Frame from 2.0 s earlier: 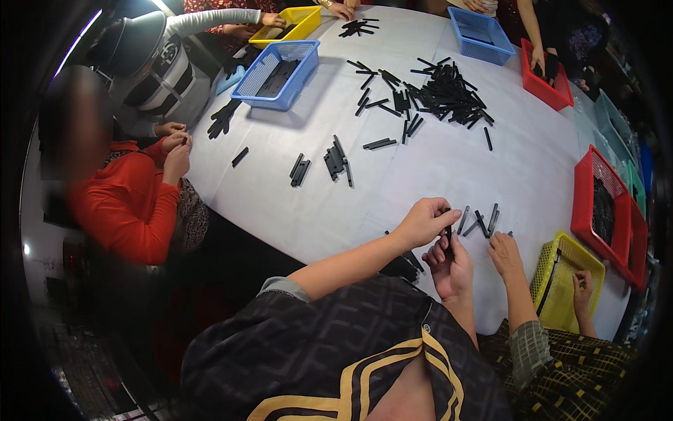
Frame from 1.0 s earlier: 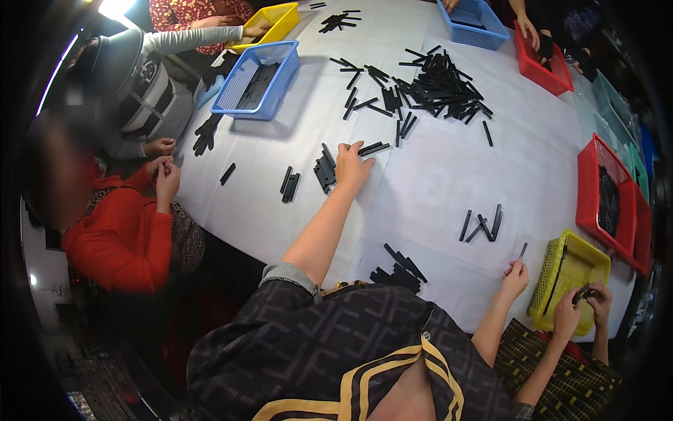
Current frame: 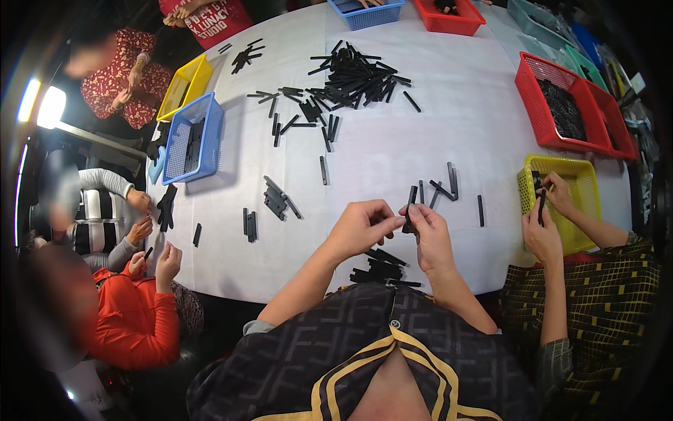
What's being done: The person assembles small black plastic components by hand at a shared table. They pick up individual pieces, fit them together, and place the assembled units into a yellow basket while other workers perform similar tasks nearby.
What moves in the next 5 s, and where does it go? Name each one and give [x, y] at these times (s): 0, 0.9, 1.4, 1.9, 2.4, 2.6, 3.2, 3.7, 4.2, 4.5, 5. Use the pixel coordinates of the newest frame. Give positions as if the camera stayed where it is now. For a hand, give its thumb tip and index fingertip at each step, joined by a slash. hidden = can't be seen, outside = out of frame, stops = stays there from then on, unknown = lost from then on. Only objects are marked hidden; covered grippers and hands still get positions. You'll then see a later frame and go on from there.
black plastic stick: [410, 208] [414, 212] [425, 213] [421, 218] [423, 230] [427, 226] [466, 203] [474, 195] [480, 207] stops
black plastic stick: [324, 171] [324, 171] [324, 171] [324, 171] [324, 171] [324, 171] [324, 171] [351, 176] [419, 223] [412, 234] [409, 224]
left hand: [399, 219]/[393, 223] [396, 178]/[394, 189] [427, 205]/[427, 207] [427, 208]/[422, 211] [420, 212]/[413, 213] [431, 212]/[423, 219] [321, 173]/[316, 180] [350, 189]/[343, 193] [412, 211]/[404, 216] [415, 198]/[410, 209] [417, 202]/[413, 211]
right hand: [412, 207]/[401, 211] [419, 216]/[413, 231] [434, 215]/[432, 237] [426, 230]/[426, 240] [427, 236]/[434, 240] [427, 230]/[431, 235] [472, 212]/[469, 223] [466, 205]/[473, 199] [422, 222]/[412, 237] [417, 234]/[414, 252] [426, 229]/[417, 251]

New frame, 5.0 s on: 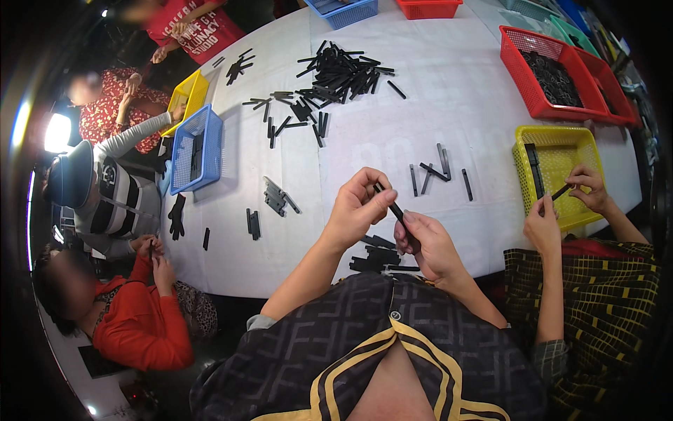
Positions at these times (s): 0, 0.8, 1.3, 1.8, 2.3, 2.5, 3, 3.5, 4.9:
black plastic stick: [395, 209] [396, 223] [391, 212] [395, 210] [394, 215] [389, 214] [396, 205] hidden [478, 184]
left hand: [393, 186]/[392, 195] [396, 192]/[396, 196] [380, 180]/[401, 191] [396, 187]/[406, 210] [396, 188]/[396, 210] [393, 185]/[396, 206] [406, 182]/[403, 183] [436, 154]/[414, 111] [332, 144]/[321, 145]
right hand: [408, 213]/[400, 236] [408, 218]/[410, 249] [405, 223]/[401, 242] [397, 229]/[400, 242] [397, 228]/[406, 236] [401, 220]/[394, 235] [410, 203]/[401, 219] [404, 197]/[384, 198] [475, 185]/[478, 199]

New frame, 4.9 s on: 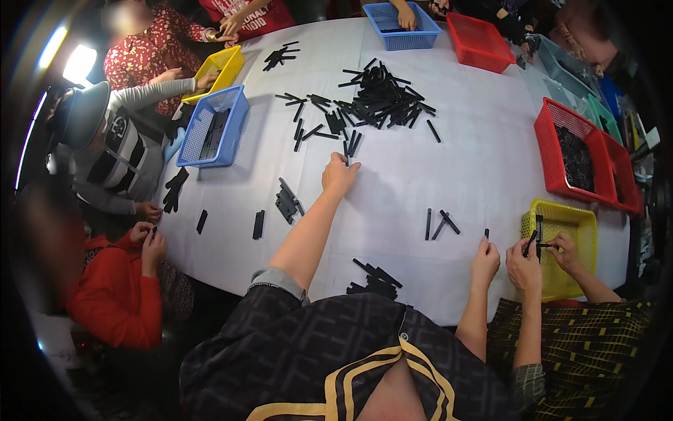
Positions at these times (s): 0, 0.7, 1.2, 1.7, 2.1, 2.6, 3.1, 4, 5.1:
black plastic stick: [346, 154] [347, 150] [432, 233] [428, 250] [421, 260] [421, 279] [424, 273] [431, 263] [420, 260]
left hand: [359, 165]/[347, 163] [362, 169]/[356, 168] [433, 234]/[429, 240] [417, 214]/[420, 242] [435, 209]/[425, 184] [483, 266]/[499, 213] [460, 271]/[473, 241] [421, 224]/[422, 233] [421, 222]/[419, 238]
right hand: [482, 237]/[481, 251] [437, 238]/[441, 233] [438, 240]/[430, 262] [435, 250]/[429, 279] [428, 247]/[419, 270] [424, 261]/[412, 272] [414, 256]/[411, 278] [438, 259]/[428, 277] [430, 260]/[417, 279]

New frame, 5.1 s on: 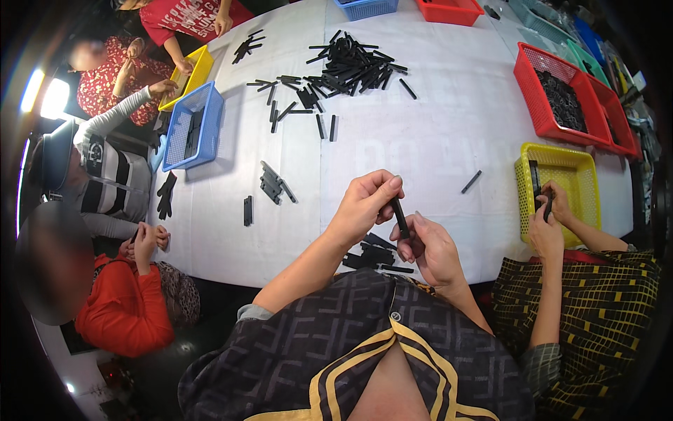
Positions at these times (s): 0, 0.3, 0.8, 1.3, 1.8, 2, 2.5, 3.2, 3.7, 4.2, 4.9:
black plastic stick: [400, 217] [399, 215] [398, 213] [397, 211] [400, 210] [434, 192] [459, 195] hidden hidden hidden hidden
black plastic stick: [332, 127] [332, 127] [332, 127] [332, 127] [332, 127] [332, 127] [357, 134] [409, 204] [380, 196] [372, 199] [408, 213]
left hand: [397, 178]/[399, 196] [427, 181]/[415, 162] [447, 196]/[443, 174] [386, 163]/[389, 177] [404, 178]/[391, 169] [350, 142]/[337, 142] [357, 144]/[354, 152] [418, 165]/[392, 146] [450, 178]/[437, 129] [463, 213]/[468, 177] [398, 174]/[396, 178]
right hand: [414, 217]/[403, 239] [405, 217]/[389, 222] [400, 215]/[397, 237] [406, 209]/[409, 233] [409, 204]/[407, 227] [443, 195]/[437, 213] [465, 182]/[463, 190] [414, 186]/[401, 198] [388, 200]/[382, 213] [390, 209]/[375, 218] [411, 194]/[409, 219]

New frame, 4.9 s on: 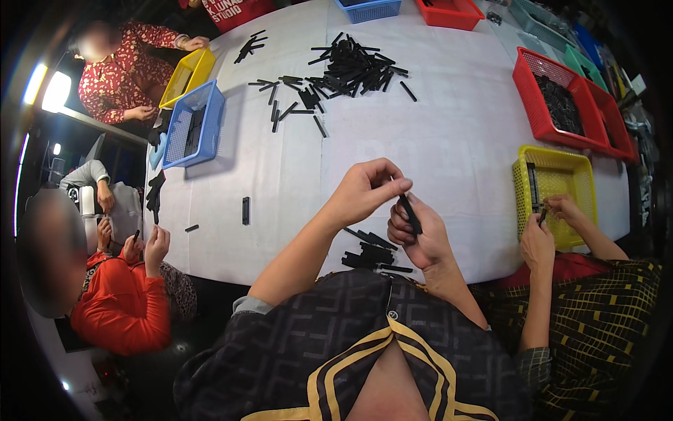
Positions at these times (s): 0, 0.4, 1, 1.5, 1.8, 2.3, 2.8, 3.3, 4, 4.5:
black plastic stick: [409, 212] [402, 209] [396, 198] [388, 198] [387, 195] [387, 200] [362, 189] [355, 199] [396, 201] [481, 194]
left hand: [399, 174]/[397, 178] [403, 176]/[396, 181] [396, 173]/[399, 185] [374, 161]/[383, 176] [382, 174]/[391, 180] [382, 166]/[391, 194] [430, 175]/[415, 138] [443, 196]/[445, 170] [390, 168]/[390, 183] [328, 132]/[316, 139]
right hand: [412, 194]/[410, 218] [407, 201]/[400, 218] [403, 209]/[399, 224] [407, 210]/[399, 228] [397, 216]/[395, 229] [393, 219]/[389, 224] [389, 208]/[383, 223] [383, 211]/[383, 229] [410, 201]/[406, 218] [487, 192]/[478, 197]

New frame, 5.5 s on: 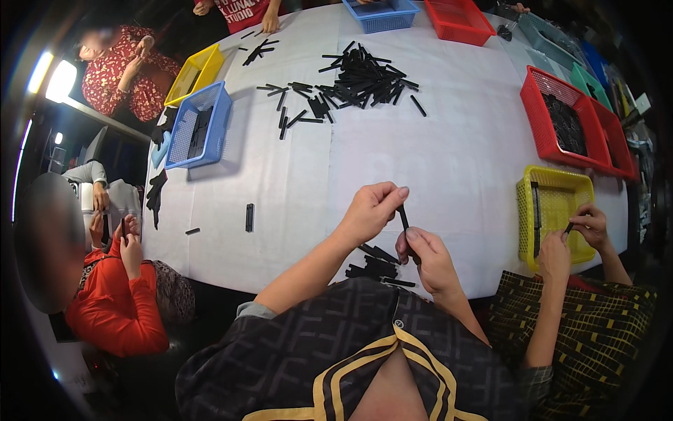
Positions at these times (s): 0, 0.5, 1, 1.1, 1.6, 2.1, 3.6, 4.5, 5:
black plastic stick: [405, 222] [409, 234] [414, 241] [415, 243] [425, 236] [417, 232] [489, 217] [487, 216] [481, 215]
bunch of black plastic sticks: hidden hidden hidden hidden hidden hidden [377, 81] [348, 171] [347, 172]
left hand: [407, 193]/[400, 209] [410, 192]/[397, 205] [444, 193]/[433, 152] [429, 174]/[411, 137] [418, 200]/[412, 201] [409, 211]/[411, 205] [400, 76]/[389, 59] [352, 181]/[347, 161] [413, 160]/[417, 143]
right hand: [409, 231]/[402, 250] [413, 226]/[402, 239] [415, 227]/[409, 244] [417, 231]/[413, 251] [427, 229]/[414, 250] [409, 245]/[404, 252] [488, 240]/[490, 244] [487, 232]/[490, 236] [486, 224]/[494, 225]

